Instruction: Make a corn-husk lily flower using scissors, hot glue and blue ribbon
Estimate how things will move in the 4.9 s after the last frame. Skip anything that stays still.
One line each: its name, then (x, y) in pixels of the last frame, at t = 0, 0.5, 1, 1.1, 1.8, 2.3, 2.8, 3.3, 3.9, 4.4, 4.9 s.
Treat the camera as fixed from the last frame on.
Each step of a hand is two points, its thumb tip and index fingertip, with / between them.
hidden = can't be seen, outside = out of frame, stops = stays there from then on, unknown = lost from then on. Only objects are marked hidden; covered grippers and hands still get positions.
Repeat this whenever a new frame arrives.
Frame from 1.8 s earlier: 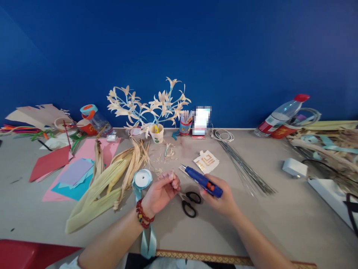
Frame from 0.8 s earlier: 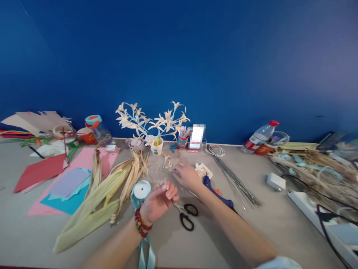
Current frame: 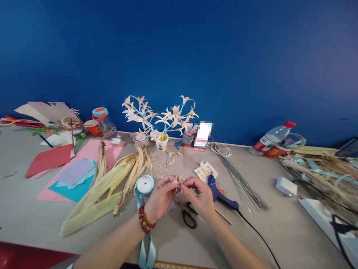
corn-husk flower on wire stem: (177, 185) (180, 191) (181, 194) (181, 194) (181, 192) (182, 196) stops
corn-husk petal: (180, 182) (182, 187) (185, 190) (185, 190) (184, 188) (186, 190) stops
left hand: (178, 182)/(176, 184) (180, 187)/(179, 189) (181, 191)/(179, 193) (181, 190)/(178, 194) (182, 189)/(180, 194) (183, 193)/(182, 195) (184, 194)/(183, 197) stops
right hand: (182, 185)/(183, 189) (187, 189)/(185, 185) (192, 187)/(192, 191) (193, 189)/(192, 192) (190, 187)/(191, 190) (192, 186)/(192, 188) (191, 187)/(192, 189) (191, 187)/(191, 187) (190, 188)/(190, 185) stops

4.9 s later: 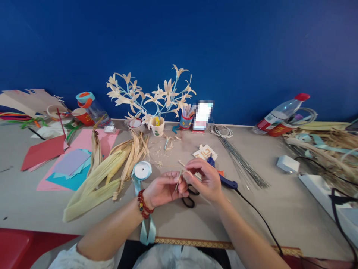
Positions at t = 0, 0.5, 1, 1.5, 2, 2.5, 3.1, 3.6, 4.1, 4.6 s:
blue hot glue gun: (222, 179) (222, 179) (222, 179) (222, 179) (222, 179) (222, 179) (215, 174) (220, 168) (240, 157) (216, 160)
corn-husk flower on wire stem: (178, 182) (180, 173) (179, 170) (181, 173) (181, 173) (179, 170) (166, 155) stops
corn-husk petal: (182, 175) (183, 171) (181, 166) (184, 167) (184, 168) (182, 165) (167, 151) (169, 152) stops
left hand: (181, 179)/(179, 183) (179, 175)/(177, 177) (177, 177)/(177, 175) (178, 178)/(180, 178) (178, 178)/(180, 179) (176, 174)/(176, 174) (166, 161)/(165, 162) (168, 162)/(167, 163) stops
right hand: (186, 173)/(186, 169) (189, 172)/(190, 161) (186, 173)/(185, 167) (183, 175)/(184, 173) (184, 176)/(184, 174) (184, 174)/(183, 168) (226, 182)/(217, 168) (223, 175)/(215, 166) (239, 161)/(223, 158) (210, 175)/(204, 165)

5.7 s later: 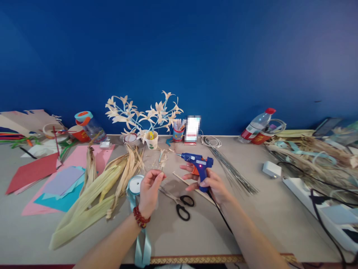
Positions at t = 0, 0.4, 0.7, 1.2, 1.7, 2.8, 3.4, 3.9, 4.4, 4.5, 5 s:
blue hot glue gun: (199, 164) (197, 165) (192, 176) (184, 185) (183, 186) (183, 187) (184, 184) (207, 173) (204, 180) stops
corn-husk flower on wire stem: (162, 168) (162, 168) (162, 169) (163, 171) (163, 172) (163, 171) (163, 172) (155, 165) stops
corn-husk petal: (163, 164) (162, 164) (162, 165) (164, 167) (163, 167) (163, 166) (164, 167) (155, 162) stops
right hand: (202, 186)/(188, 164) (200, 181)/(193, 172) (189, 187)/(188, 183) (186, 193)/(185, 189) (186, 193)/(186, 190) (186, 194)/(186, 190) (187, 191)/(187, 186) (213, 180)/(212, 172) (191, 167)/(190, 164) (180, 157)/(178, 156) (168, 149)/(169, 149)

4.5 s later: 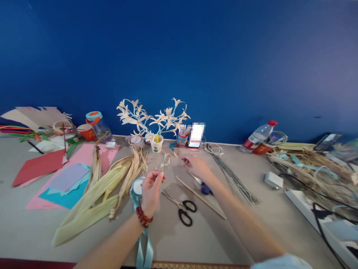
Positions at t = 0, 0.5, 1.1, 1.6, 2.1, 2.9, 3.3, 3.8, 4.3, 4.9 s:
corn-husk flower on wire stem: (162, 169) (163, 169) (169, 174) (170, 175) stops
corn-husk petal: (162, 166) (163, 165) (169, 170) (171, 171) (174, 174) (172, 172) stops
corn-husk petal: (176, 155) (174, 154) (181, 174) (182, 176) (180, 178) (176, 180) stops
left hand: (162, 174)/(162, 176) (164, 174)/(163, 177) (169, 178)/(168, 180) stops
right hand: (185, 162)/(182, 161) (172, 154)/(174, 154) (184, 176)/(185, 168) (183, 178)/(185, 170) (182, 179)/(183, 175) (178, 182)/(178, 183) (179, 178)/(182, 177) (181, 176)/(183, 178) (180, 181)/(179, 181) (179, 180)/(176, 180)

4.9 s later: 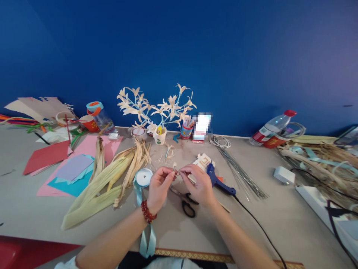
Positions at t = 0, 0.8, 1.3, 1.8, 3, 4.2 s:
corn-husk flower on wire stem: (175, 169) (173, 168) (173, 168) (178, 174) stops
corn-husk petal: (175, 164) (174, 164) (173, 164) (179, 171) stops

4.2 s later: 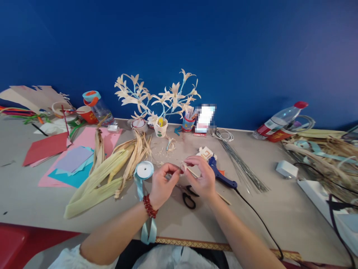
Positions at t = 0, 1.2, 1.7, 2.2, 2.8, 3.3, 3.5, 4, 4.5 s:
blue hot glue gun: (219, 174) (219, 174) (219, 174) (219, 174) (219, 174) (219, 174) (219, 174) (217, 173) (227, 167)
corn-husk flower on wire stem: (181, 170) (178, 165) (179, 165) (160, 149) (169, 160) (172, 165) stops
corn-husk petal: (182, 167) (179, 163) (182, 163) hidden hidden (175, 162) stops
corn-husk petal: (185, 166) (176, 164) (173, 165) (153, 145) (164, 155) (167, 163) stops
left hand: (178, 171)/(179, 174) (179, 168)/(178, 171) (179, 171)/(176, 172) (161, 152)/(159, 153) (171, 165)/(169, 165) (173, 170)/(170, 171) stops
right hand: (186, 167)/(185, 163) (198, 162)/(191, 160) (202, 159)/(198, 160) (202, 156)/(201, 168) (199, 160)/(198, 165) (196, 191)/(196, 198) (210, 186)/(205, 184) (226, 182)/(217, 169) (233, 173)/(221, 164)

